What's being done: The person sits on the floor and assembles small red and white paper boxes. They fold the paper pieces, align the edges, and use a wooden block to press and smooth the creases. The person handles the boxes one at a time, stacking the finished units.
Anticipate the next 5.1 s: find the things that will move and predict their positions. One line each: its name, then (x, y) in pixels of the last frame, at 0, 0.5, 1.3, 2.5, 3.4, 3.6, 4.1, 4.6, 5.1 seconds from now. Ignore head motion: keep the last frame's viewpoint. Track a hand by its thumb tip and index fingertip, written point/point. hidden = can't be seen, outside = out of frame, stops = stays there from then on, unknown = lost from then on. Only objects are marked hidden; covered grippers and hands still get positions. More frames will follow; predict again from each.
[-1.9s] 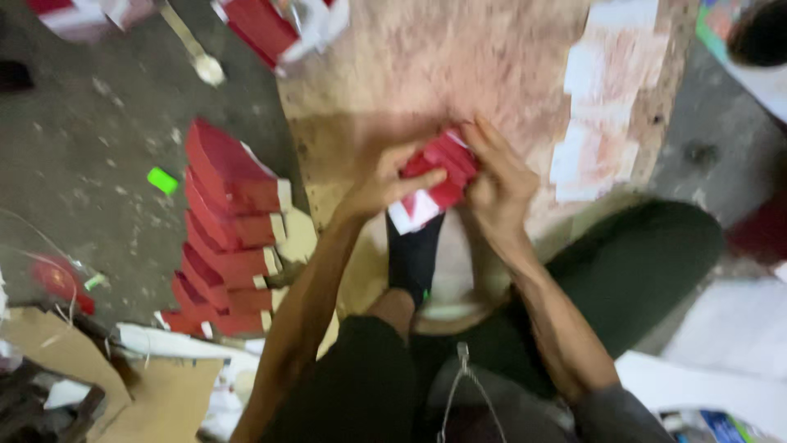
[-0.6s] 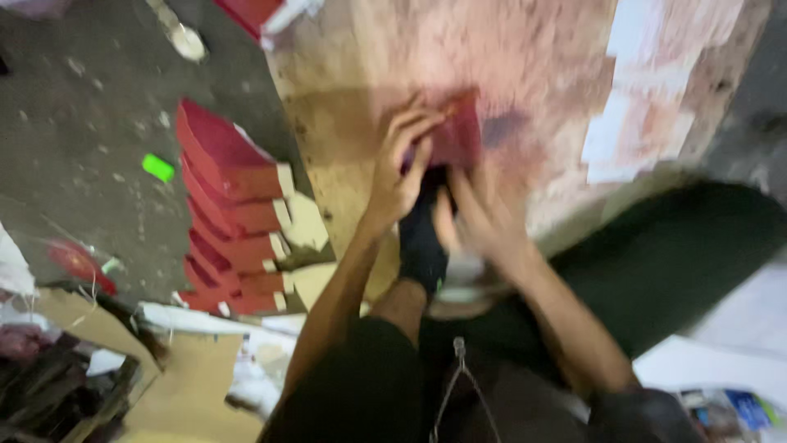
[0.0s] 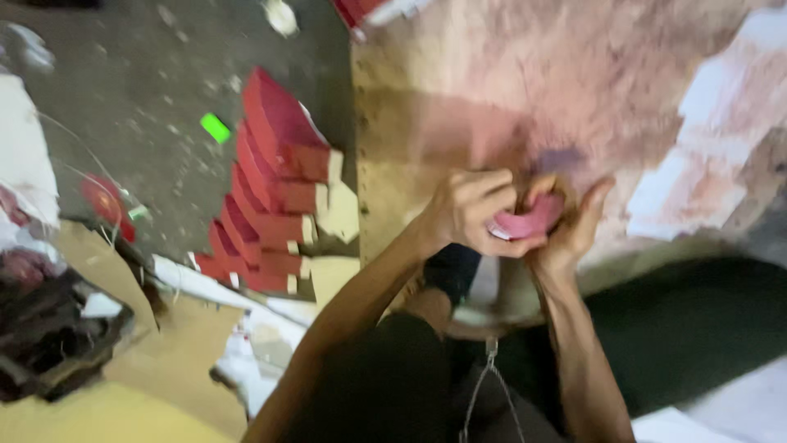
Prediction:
folded red paper box bundle: (529, 218) (484, 129) (488, 148) outside hidden hidden hidden hidden hidden
stack of red and white box blanks: outside outside outside outside outside outside outside outside (453, 107)
left hand: (528, 233)/(502, 206) (462, 139)/(457, 115) (484, 174)/(486, 129) (543, 167)/(555, 161) (514, 147)/(513, 126) outside outside outside (440, 122)/(409, 82)
right hand: (590, 179)/(530, 196) (488, 219)/(520, 189) (501, 186)/(515, 132) outside outside (450, 10)/outside outside outside (468, 157)/(500, 115)

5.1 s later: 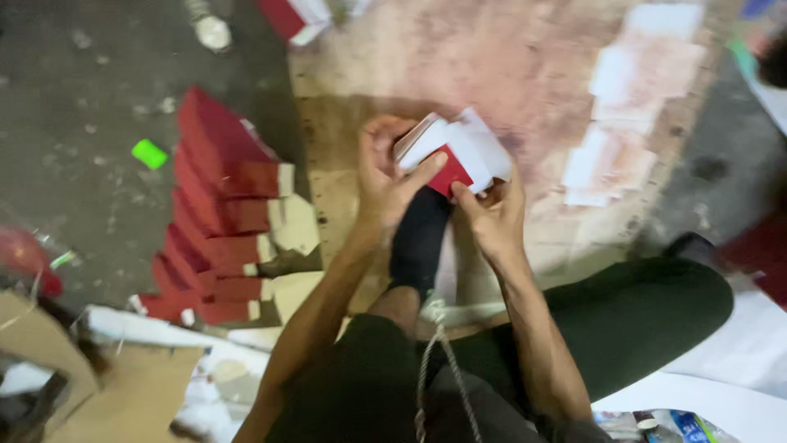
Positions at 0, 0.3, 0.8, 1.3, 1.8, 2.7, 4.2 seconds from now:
stack of red and white box blanks: (453, 155) (479, 189) (450, 189) (471, 157) (468, 185) (478, 203) (512, 182)
left hand: (440, 168)/(412, 134) (472, 196)/(493, 167) (476, 182)/(492, 153) (494, 165)/(486, 139) (494, 201)/(490, 192) (489, 214)/(474, 191) (497, 221)/(527, 204)
right hand: (462, 198)/(487, 162) (497, 205)/(558, 156) (485, 190)/(529, 151) (501, 169)/(522, 150) (524, 214)/(534, 202) (527, 210)/(534, 209) (539, 195)/(591, 187)

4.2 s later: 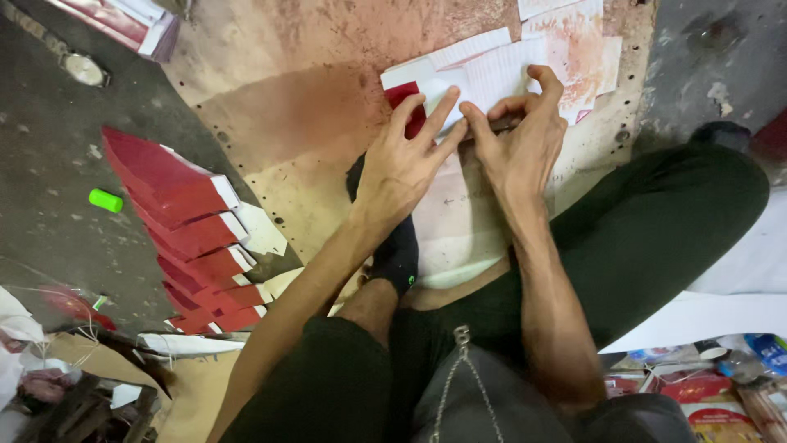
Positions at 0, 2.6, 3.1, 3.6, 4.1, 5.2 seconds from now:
stack of red and white box blanks: (465, 86) (475, 81) (457, 93) (457, 98) (448, 88) (452, 105)
round wooden block with dark base: hidden hidden (482, 97) (515, 77) (570, 37) (514, 108)
left hand: (429, 152)/(452, 118) (468, 125)/(469, 86) (449, 135)/(428, 56) (451, 139)/(438, 76) (441, 134)/(467, 96) (442, 135)/(453, 84)

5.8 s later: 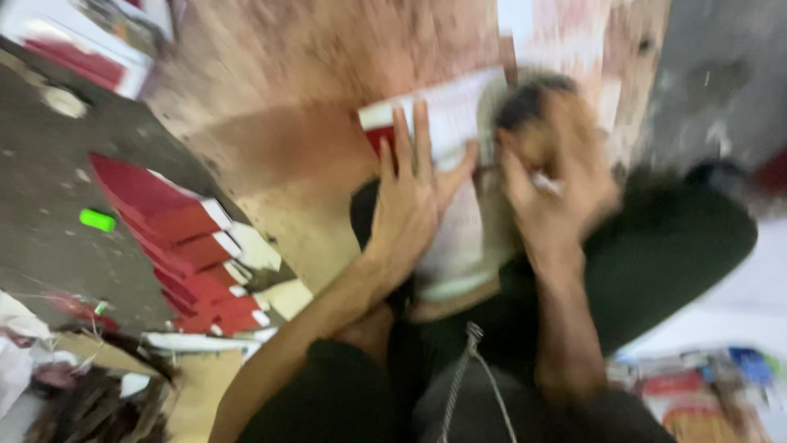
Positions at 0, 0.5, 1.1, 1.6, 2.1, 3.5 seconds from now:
stack of red and white box blanks: (437, 121) (438, 121) (453, 125) (479, 127) (462, 136) (419, 197)
round wooden block with dark base: (535, 126) (551, 151) (587, 139) hidden hidden hidden
left hand: (430, 173)/(465, 135) (432, 170)/(466, 130) (458, 163)/(443, 121) (443, 137)/(457, 101) (381, 106)/(361, 86) (384, 234)/(377, 191)
right hand: (521, 154)/(560, 120) (511, 135)/(563, 92) (575, 123)/(621, 99) (476, 149)/(585, 54) (462, 193)/(503, 120) (421, 207)/(437, 186)

